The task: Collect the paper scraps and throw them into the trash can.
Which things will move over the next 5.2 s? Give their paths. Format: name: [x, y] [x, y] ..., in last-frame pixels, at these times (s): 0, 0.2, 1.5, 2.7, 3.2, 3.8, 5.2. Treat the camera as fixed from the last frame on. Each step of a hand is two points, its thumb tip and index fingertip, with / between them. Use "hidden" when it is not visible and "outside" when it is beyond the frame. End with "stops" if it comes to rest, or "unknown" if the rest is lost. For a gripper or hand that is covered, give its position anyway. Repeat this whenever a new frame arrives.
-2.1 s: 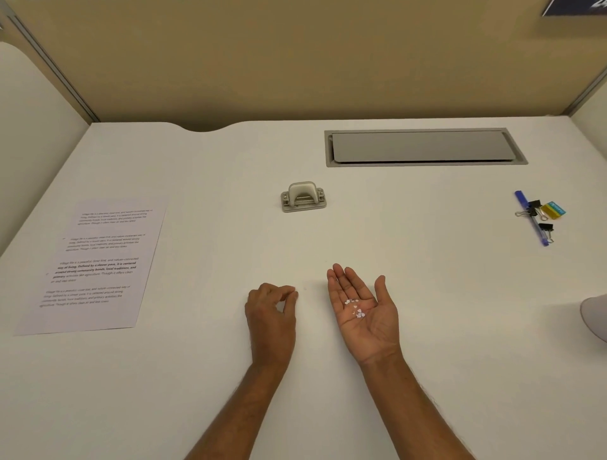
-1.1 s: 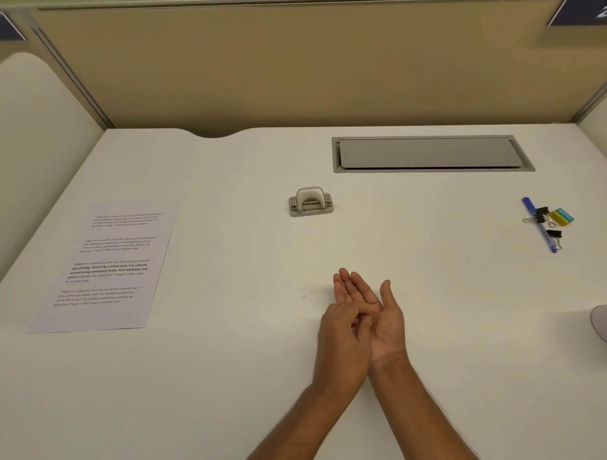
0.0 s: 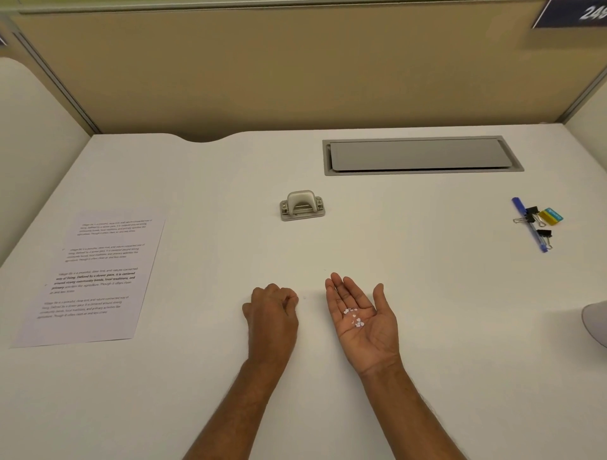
left hand: [288, 298]/[295, 301] [283, 301]/[294, 304] [314, 324]/[312, 300] [300, 297]/[305, 300] [341, 317]/[348, 321] [349, 318]/[358, 303] [280, 312]/[294, 297]

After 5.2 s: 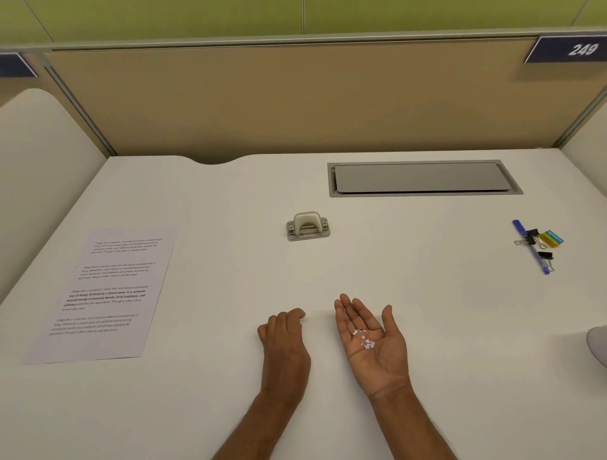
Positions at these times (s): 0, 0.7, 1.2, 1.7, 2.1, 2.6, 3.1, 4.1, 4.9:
bunch of small white paper scraps: [367, 341] [367, 341] [368, 341] [367, 341] [366, 342] [370, 352] [442, 360] outside outside
right hand: [379, 302]/[346, 303] [381, 305]/[347, 302] [380, 304]/[348, 304] [380, 303]/[346, 303] [379, 303]/[346, 303] [382, 311]/[349, 309] [451, 318]/[419, 309] outside outside

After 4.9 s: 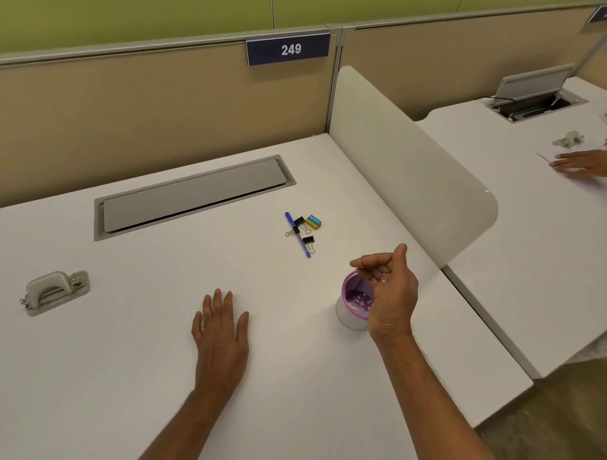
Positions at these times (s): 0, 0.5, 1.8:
right hand: [401, 248]/[361, 261] [395, 250]/[356, 264] [383, 256]/[354, 252]

